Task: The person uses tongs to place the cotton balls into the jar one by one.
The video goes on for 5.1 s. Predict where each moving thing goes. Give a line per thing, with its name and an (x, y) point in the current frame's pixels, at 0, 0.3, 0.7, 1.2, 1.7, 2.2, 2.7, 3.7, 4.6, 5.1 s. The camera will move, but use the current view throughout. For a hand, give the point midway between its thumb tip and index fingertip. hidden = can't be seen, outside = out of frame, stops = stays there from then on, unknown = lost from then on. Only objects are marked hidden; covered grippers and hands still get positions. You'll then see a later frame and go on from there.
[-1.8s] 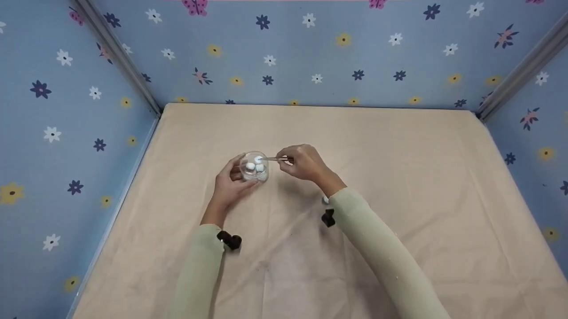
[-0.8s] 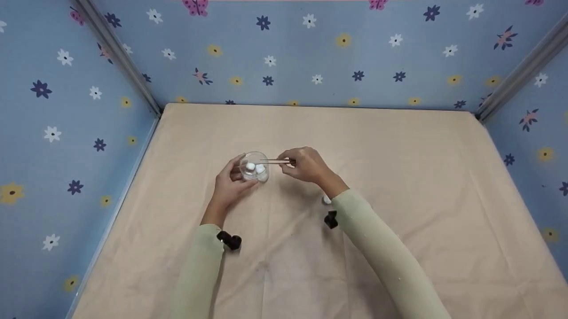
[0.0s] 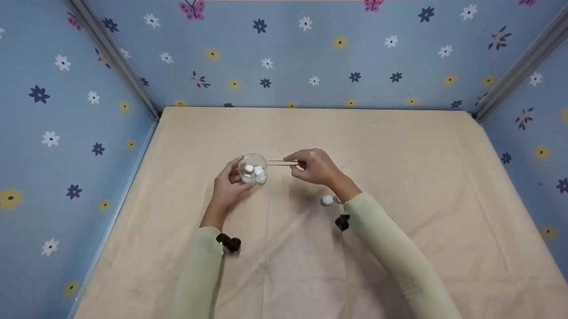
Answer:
metal tweezers: (284, 163) (288, 166) (294, 168) (308, 168) (323, 175) (334, 183) (345, 186) (347, 194) stops
right hand: (283, 160) (286, 162) (291, 164) (304, 165) (319, 173) (330, 181) (342, 184) (341, 191) (340, 195) (341, 196)

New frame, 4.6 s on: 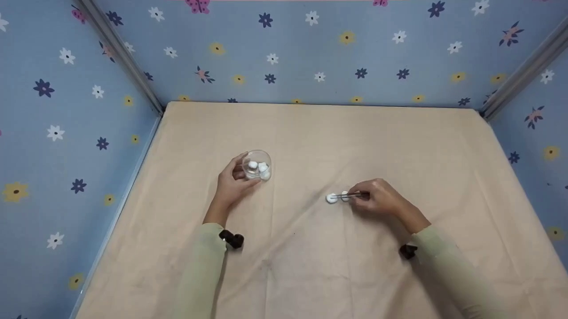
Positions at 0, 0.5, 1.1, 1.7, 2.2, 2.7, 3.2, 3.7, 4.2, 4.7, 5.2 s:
metal tweezers: (351, 195) (351, 195) (354, 188) (354, 176) (353, 173) (348, 171) (341, 164) (329, 161) (317, 158) (306, 158) (294, 156)
white cotton ball: (331, 198) (332, 199) (333, 190) (333, 176) (331, 173) (326, 172) (320, 164) (308, 161) (298, 158) (287, 158) (275, 156)
right hand: (344, 193) (345, 194) (349, 187) (349, 174) (347, 172) (342, 169) (335, 162) (323, 158) (312, 156) (301, 155) (290, 154)

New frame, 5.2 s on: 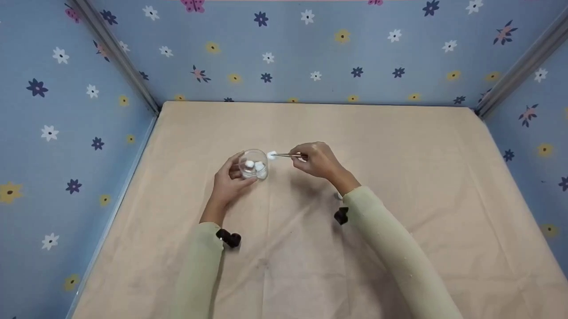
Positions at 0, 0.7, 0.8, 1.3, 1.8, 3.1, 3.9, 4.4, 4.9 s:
metal tweezers: (290, 155) (277, 158) (275, 159) (272, 160) (274, 162) (302, 164) (322, 167) (336, 169) (348, 180)
white cotton ball: (272, 155) (259, 158) (257, 159) (254, 162) hidden hidden hidden hidden hidden
right hand: (286, 153) (273, 155) (271, 156) (269, 158) (272, 159) (298, 161) (317, 164) (332, 166) (344, 177)

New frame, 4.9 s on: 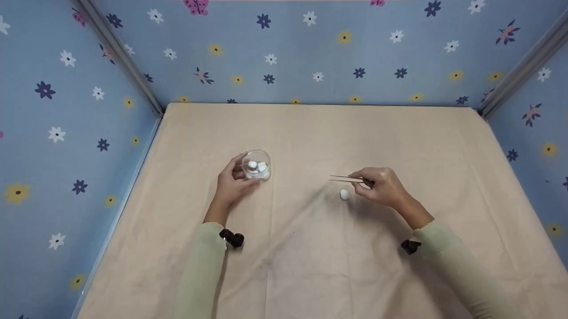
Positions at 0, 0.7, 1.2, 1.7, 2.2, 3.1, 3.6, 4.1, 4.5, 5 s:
metal tweezers: (351, 180) (363, 189) (363, 192) (363, 193) (363, 193) (366, 185) (364, 181) (359, 181) (364, 189) (367, 197)
right hand: (347, 177) (358, 187) (359, 189) (357, 191) (357, 191) (360, 183) (358, 178) (355, 178) (358, 187) (363, 194)

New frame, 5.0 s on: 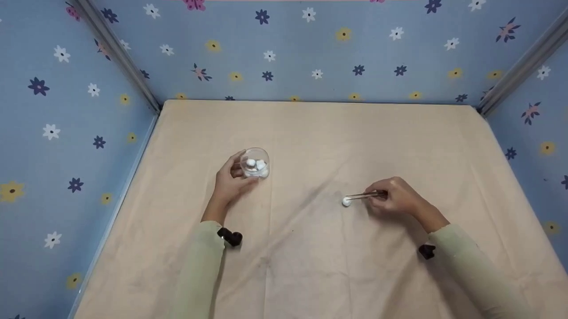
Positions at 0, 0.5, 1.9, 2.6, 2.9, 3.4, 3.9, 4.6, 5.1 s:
metal tweezers: (366, 195) (366, 195) (357, 170) (343, 165) (336, 162) (320, 159) (304, 155) (279, 155) (273, 159)
white cotton ball: (346, 201) (346, 201) (336, 172) (323, 166) (316, 164) (300, 161) (285, 155) (260, 155) (255, 160)
right hand: (362, 193) (359, 194) (350, 168) (337, 163) (330, 161) (314, 157) (299, 152) (274, 153) (270, 157)

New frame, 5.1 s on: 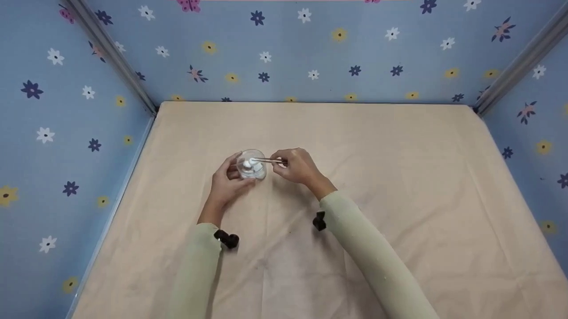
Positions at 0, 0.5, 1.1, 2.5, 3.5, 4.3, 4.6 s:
metal tweezers: (270, 160) (270, 162) (286, 159) (336, 151) (345, 160) (348, 171) (348, 173)
right hand: (267, 158) (268, 159) (283, 157) (328, 150) (336, 157) (340, 167) (339, 168)

